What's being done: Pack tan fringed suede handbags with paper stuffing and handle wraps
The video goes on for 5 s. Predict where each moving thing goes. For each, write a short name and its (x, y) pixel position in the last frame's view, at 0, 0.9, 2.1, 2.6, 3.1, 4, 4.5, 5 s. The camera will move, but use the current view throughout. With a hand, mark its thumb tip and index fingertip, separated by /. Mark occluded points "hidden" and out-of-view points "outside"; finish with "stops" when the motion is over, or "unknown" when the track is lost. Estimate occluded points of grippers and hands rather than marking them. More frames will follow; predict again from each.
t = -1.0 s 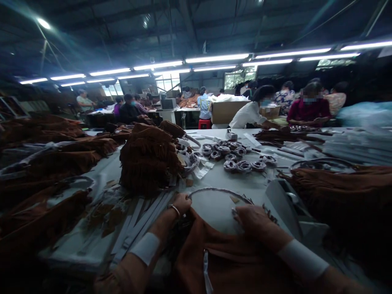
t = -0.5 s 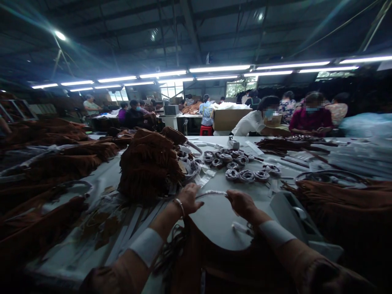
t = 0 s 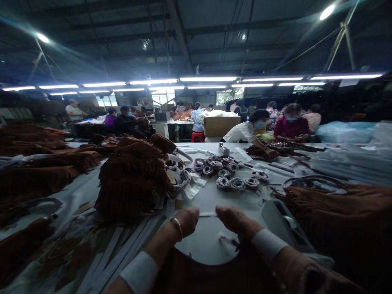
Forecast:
tan fringed suede handbag: (211, 276) (229, 254) outside outside outside outside outside outside
coiled paper-wrapped strap: (223, 184) hidden (213, 233) (222, 252) (230, 259) (245, 259) (236, 259) (225, 267)
paper wrapping strip: hidden hidden hidden hidden hidden hidden (363, 273) (256, 230)
left hand: (198, 220)/(199, 221) (207, 227)/(203, 230) (213, 234)/(204, 229) (226, 245)/(217, 242) (236, 243)/(225, 248) (236, 242)/(223, 246) (229, 247)/(216, 252) (218, 255)/(211, 258)

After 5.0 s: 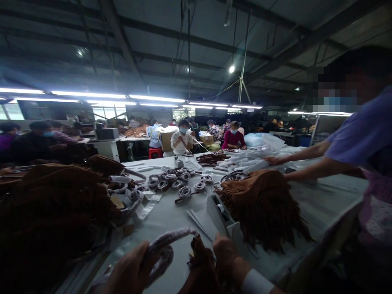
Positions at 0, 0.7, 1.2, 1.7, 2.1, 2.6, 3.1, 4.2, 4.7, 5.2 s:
tan fringed suede handbag: (197, 276) outside outside outside (182, 283) (191, 279) outside outside outside outside
coiled paper-wrapped strap: (158, 260) (158, 264) (159, 266) (157, 281) (153, 279) (156, 280) (158, 249) (147, 266) stops
paper wrapping strip: (200, 226) (202, 231) (204, 222) (175, 232) (168, 232) (171, 234) (176, 251) (156, 260) (149, 255) (186, 268)
left hand: (156, 255)/(152, 263) (156, 258)/(149, 267) (156, 259)/(150, 268) (152, 282)/(147, 286) (154, 277)/(146, 280) (153, 278)/(145, 285) (160, 237)/(151, 247) (146, 232)/(143, 255) (148, 235)/(143, 255) (146, 240)/(141, 258)
right hand: (217, 247)/(213, 251) (219, 241)/(219, 248) (212, 231)/(213, 237) (188, 242)/(190, 239) (177, 237)/(177, 237) (184, 237)/(182, 237) (182, 255)/(189, 262) (150, 271)/(155, 253) (148, 262)/(151, 254) unknown

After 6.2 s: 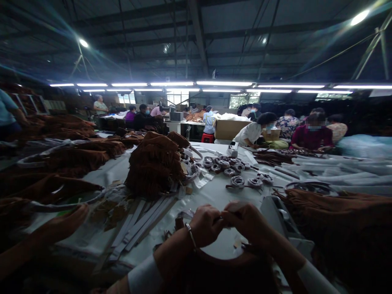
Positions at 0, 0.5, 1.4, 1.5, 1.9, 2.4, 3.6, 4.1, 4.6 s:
tan fringed suede handbag: (220, 275) (221, 268) (219, 275) (219, 275) (219, 275) (216, 281) hidden (234, 277) (217, 286)
paper wrapping strip: (223, 214) (220, 213) (220, 220) (220, 220) (222, 221) (222, 229) hidden (222, 221) (224, 222)
left hand: (227, 222)/(221, 229) (221, 220)/(216, 229) (223, 226)/(215, 235) (223, 227)/(215, 235) (222, 233)/(214, 239) (223, 234)/(217, 241) unknown
right hand: (224, 213)/(228, 223) (247, 205)/(251, 212) (218, 218)/(221, 229) (219, 218)/(221, 229) (219, 225)/(228, 233) (225, 228)/(223, 236) (300, 229)/(306, 237) (304, 258)/(306, 268) (226, 223)/(228, 235)

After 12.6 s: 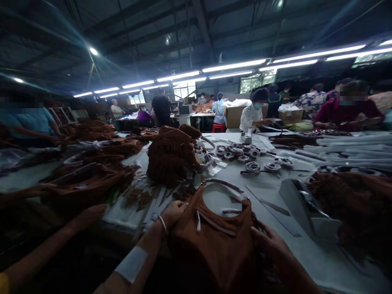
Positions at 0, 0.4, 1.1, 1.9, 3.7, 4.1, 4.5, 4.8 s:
tan fringed suede handbag: (216, 243) (234, 243) (239, 232) (235, 229) (235, 218) (231, 226) (230, 234) (232, 234)
coiled paper-wrapped strap: hidden hidden hidden hidden (232, 196) (232, 187) (240, 190) (240, 188)
left hand: (189, 206)/(189, 211) (192, 209)/(191, 210) (228, 182)/(229, 183) (217, 188)/(216, 190) (237, 183)/(230, 184) (235, 180)/(225, 181) (241, 185)/(234, 181) (237, 189)/(230, 188)
right hand: (253, 226)/(254, 220) (279, 223)/(280, 217) (252, 209)/(252, 214) (246, 185)/(247, 189) (238, 195)/(236, 196) (247, 194)/(248, 191) (240, 187)/(235, 193) (240, 189)/(231, 195)

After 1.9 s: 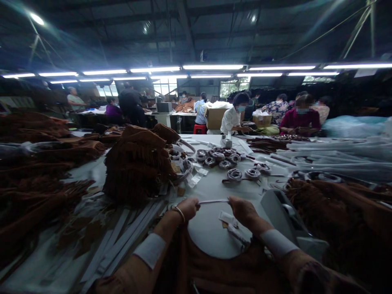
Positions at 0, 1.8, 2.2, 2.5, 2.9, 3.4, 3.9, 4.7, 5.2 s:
tan fringed suede handbag: (219, 268) (220, 266) outside outside outside outside outside outside outside
coiled paper-wrapped strap: hidden (215, 225) (216, 221) (228, 234) (228, 230) (231, 233) (227, 235) (219, 239) (216, 219)
left hand: (197, 208)/(196, 211) (222, 208)/(213, 207) (220, 211)/(207, 211) (231, 232)/(219, 219) (225, 234)/(214, 230) (222, 234)/(217, 236) (222, 234)/(220, 240) (232, 239)/(222, 252) (221, 215)/(211, 227)
right hand: (230, 202)/(231, 206) (223, 223)/(220, 224) (236, 231)/(236, 223) (230, 233)/(221, 233) (229, 237)/(215, 236) (225, 232)/(212, 242) (236, 247)/(221, 222) (227, 230)/(224, 228) (269, 223)/(264, 224)

